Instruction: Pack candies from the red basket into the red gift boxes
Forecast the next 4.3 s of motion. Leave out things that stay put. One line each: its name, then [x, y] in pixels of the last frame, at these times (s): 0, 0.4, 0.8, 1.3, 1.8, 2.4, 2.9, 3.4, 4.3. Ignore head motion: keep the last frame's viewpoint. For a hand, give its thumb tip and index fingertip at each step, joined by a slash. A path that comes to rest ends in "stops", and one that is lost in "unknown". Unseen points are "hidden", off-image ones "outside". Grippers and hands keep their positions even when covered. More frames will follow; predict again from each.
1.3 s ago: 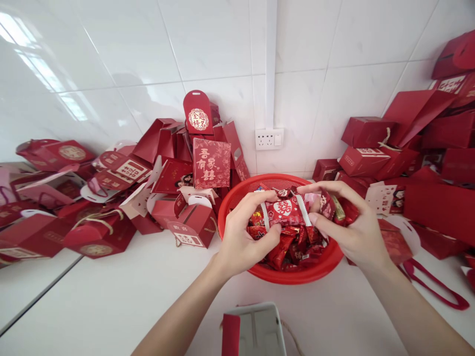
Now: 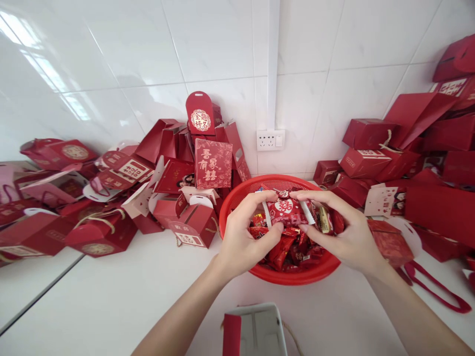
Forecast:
red gift box with gold emblem and rope handles: [254, 333] [254, 333] [254, 333] [254, 333] [254, 333] [254, 333] [254, 333] [254, 333] [263, 353]
red candy packet with white ends: [287, 211] [287, 211] [288, 212] [289, 214] [290, 215] [290, 228] [285, 219] [295, 212] [274, 308]
handful of red and gold wrapped candies: [324, 218] [323, 218] [323, 217] [322, 217] [321, 218] [324, 218] [322, 217] [334, 209] [318, 276]
left hand: [279, 224]/[278, 198] [281, 224]/[279, 198] [285, 226]/[278, 197] [282, 224]/[276, 194] [282, 225]/[275, 194] [292, 227]/[279, 225] [288, 218]/[270, 216] [248, 335]/[248, 301] [255, 277]/[262, 306]
right hand: [303, 221]/[298, 200] [302, 221]/[297, 201] [303, 219]/[296, 199] [301, 222]/[296, 201] [303, 222]/[298, 202] [298, 223]/[291, 209] [294, 230]/[293, 204] [305, 217]/[307, 195] [290, 301]/[273, 272]

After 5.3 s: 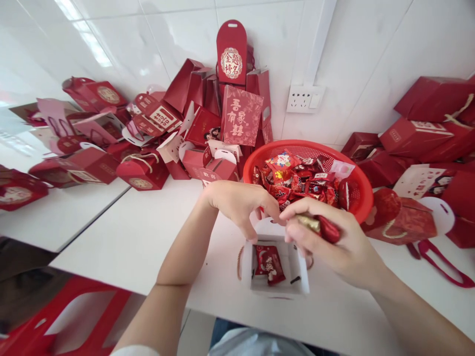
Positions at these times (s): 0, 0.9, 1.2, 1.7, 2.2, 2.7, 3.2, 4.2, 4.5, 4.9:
red gift box with gold emblem and rope handles: [274, 265] [275, 264] [276, 262] [274, 263] [274, 263] [272, 247] [261, 206] [309, 208] stops
handful of red and gold wrapped candies: [318, 227] [332, 222] [307, 228] [293, 244] [276, 261] [276, 261] hidden hidden hidden hidden
left hand: [259, 246]/[285, 238] [256, 247]/[286, 236] [256, 246]/[282, 236] [259, 247]/[279, 244] [258, 250]/[285, 238] [260, 226]/[284, 223] [272, 158]/[276, 151] [299, 154]/[298, 145] [292, 175]/[301, 145] [290, 181]/[305, 145]
right hand: [287, 226]/[283, 224] [338, 208]/[305, 214] [297, 228]/[285, 210] [290, 229]/[290, 229] [298, 229]/[290, 236] [305, 285]/[288, 261] [310, 238]/[299, 185] [327, 205]/[325, 157] [332, 219]/[328, 182] [327, 214]/[310, 198]

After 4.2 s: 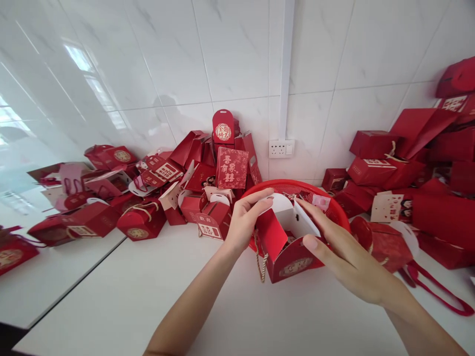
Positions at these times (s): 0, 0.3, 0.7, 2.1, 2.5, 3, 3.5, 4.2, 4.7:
red gift box with gold emblem and rope handles: [286, 242] [286, 241] [286, 241] [280, 239] [278, 238] [281, 238] [279, 243] [289, 238] [321, 286]
left hand: [275, 198]/[275, 190] [272, 215]/[277, 190] [273, 220]/[280, 190] [271, 218]/[283, 210] [272, 216]/[280, 199] [276, 217]/[275, 203] [272, 217]/[276, 209] [250, 209]/[250, 181] [308, 286]/[293, 196]
right hand: [301, 238]/[295, 198] [304, 250]/[297, 219] [301, 246]/[288, 233] [298, 214]/[290, 212] [339, 207]/[334, 196] [356, 226]/[345, 213] [368, 230]/[356, 214] [410, 255]/[362, 196] [332, 328]/[315, 234]

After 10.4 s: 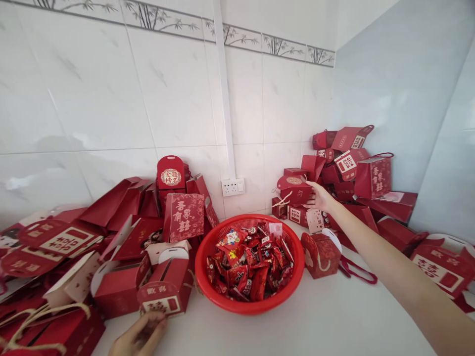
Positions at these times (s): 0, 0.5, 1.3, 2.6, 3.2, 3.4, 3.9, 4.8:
second red gift box with rope handles: [295, 190] [260, 206] [234, 242] [245, 256] [267, 355] outside outside outside
right hand: [303, 182]/[300, 190] [275, 193]/[269, 203] [246, 225]/[234, 233] [258, 248]/[262, 239] outside/[270, 293] outside/[255, 316] [280, 347]/[248, 305] [271, 260]/[261, 249]

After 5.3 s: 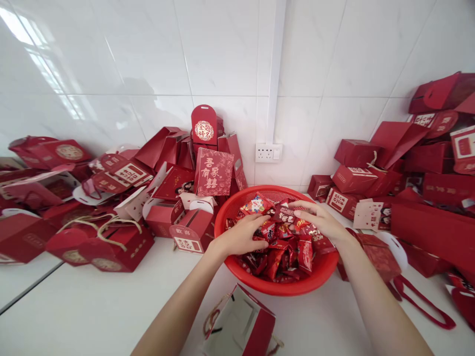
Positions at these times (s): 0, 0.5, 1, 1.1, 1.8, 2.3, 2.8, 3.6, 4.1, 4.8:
small dark red patterned candy: [285, 213] [276, 217] [260, 212] [260, 213] [259, 214] [258, 214] hidden hidden hidden hidden
small red candy with white label: hidden hidden hidden hidden hidden [275, 227] [275, 228] [271, 227] [272, 254] [272, 254]
pink candy packet: hidden hidden hidden hidden hidden hidden hidden hidden [300, 220] [291, 205]
left hand: [268, 245]/[272, 218] [271, 222]/[273, 225] [256, 217]/[263, 216] [258, 218]/[263, 216] [260, 217]/[262, 218] [259, 218]/[264, 219] [270, 223]/[269, 215] [272, 222]/[258, 235] [274, 244]/[265, 251] [271, 241]/[271, 239]
right hand: [291, 213]/[285, 208] [281, 224]/[275, 216] [284, 226]/[282, 222] [284, 233]/[278, 222] [286, 230]/[278, 230] [282, 239]/[277, 244] [283, 230]/[278, 225] [272, 227]/[271, 225] [303, 223]/[290, 209] [298, 205]/[301, 204]

